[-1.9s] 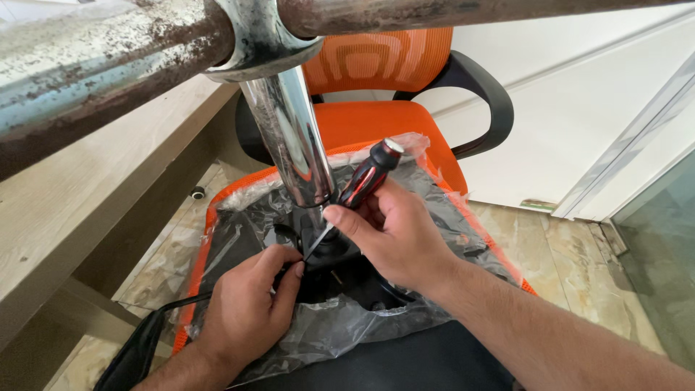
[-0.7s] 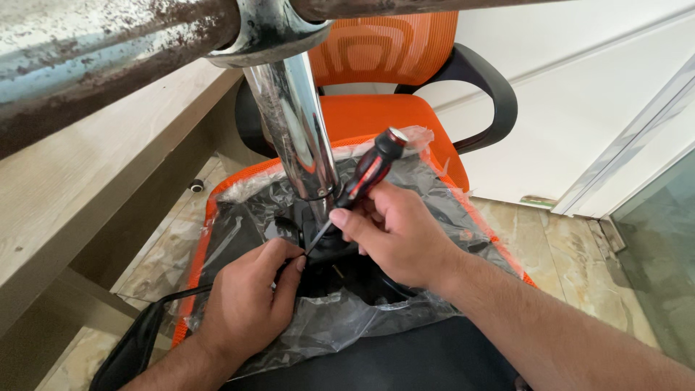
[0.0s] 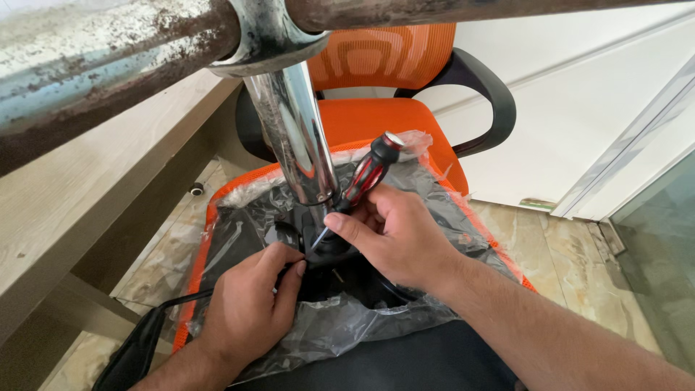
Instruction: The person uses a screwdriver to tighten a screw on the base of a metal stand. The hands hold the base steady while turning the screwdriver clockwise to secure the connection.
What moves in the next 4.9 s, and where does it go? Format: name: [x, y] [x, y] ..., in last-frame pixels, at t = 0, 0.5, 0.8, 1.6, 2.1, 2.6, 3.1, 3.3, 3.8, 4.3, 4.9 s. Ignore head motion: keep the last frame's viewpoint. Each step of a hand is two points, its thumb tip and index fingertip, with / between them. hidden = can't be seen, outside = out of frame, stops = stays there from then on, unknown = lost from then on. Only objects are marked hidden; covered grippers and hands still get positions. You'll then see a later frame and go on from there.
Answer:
right hand: [334, 223]/[344, 221] [339, 219]/[348, 218] [334, 225]/[343, 220] [337, 218]/[354, 231] [336, 221]/[353, 231] [338, 222]/[350, 231] [339, 218]/[345, 217] [335, 219]/[346, 222] [336, 222]/[357, 234] [335, 216]/[351, 222] [329, 222]/[338, 220]

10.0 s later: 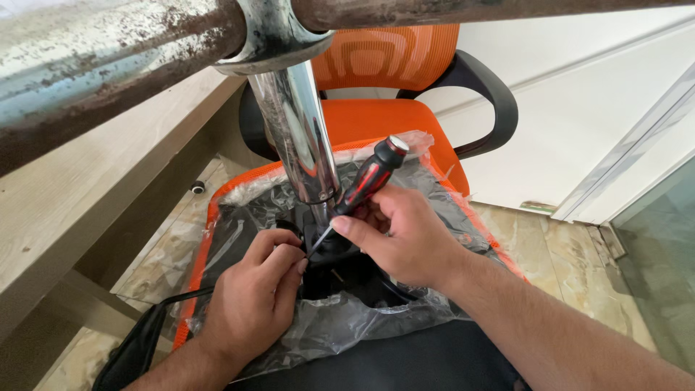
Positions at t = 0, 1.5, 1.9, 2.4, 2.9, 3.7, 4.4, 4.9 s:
right hand: [338, 226]/[349, 227] [337, 222]/[352, 224] [338, 219]/[345, 218] [333, 218]/[347, 216] [339, 216]/[353, 216] [344, 218]/[345, 210] [341, 222]/[357, 223] [341, 221]/[353, 219]

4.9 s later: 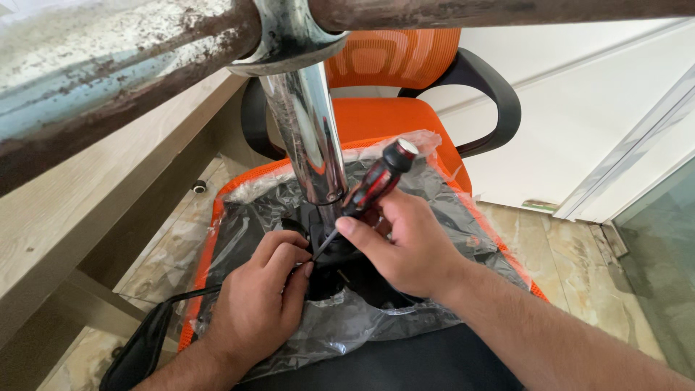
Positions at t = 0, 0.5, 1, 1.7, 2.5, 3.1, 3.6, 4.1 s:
right hand: [344, 224]/[356, 222] [338, 229]/[344, 224] [338, 226]/[348, 220] [341, 221]/[350, 223] [335, 223]/[349, 231] [345, 220]/[340, 215] [357, 202]/[426, 110] [361, 195]/[418, 107]

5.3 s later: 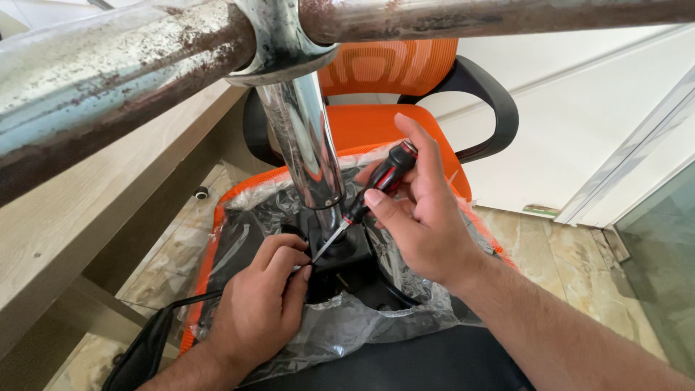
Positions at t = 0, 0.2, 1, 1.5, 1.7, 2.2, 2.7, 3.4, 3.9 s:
right hand: [373, 197]/[396, 127] [367, 198]/[393, 129] [374, 192]/[395, 124] [367, 192]/[392, 127] [374, 193]/[398, 125] [367, 194]/[392, 125] [376, 181]/[393, 129] [385, 172]/[387, 136] [392, 177]/[392, 123]

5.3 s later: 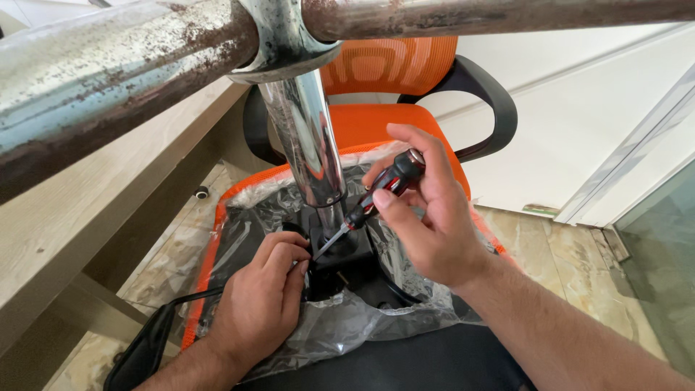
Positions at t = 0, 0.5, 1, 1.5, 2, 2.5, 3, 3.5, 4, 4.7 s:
right hand: [380, 199]/[390, 141] [378, 187]/[386, 139] [365, 193]/[374, 137] [374, 193]/[382, 131] [375, 187]/[390, 137] [373, 186]/[384, 138] [384, 189]/[395, 135] [374, 186]/[389, 151] [386, 186]/[392, 132] [377, 186]/[389, 141]

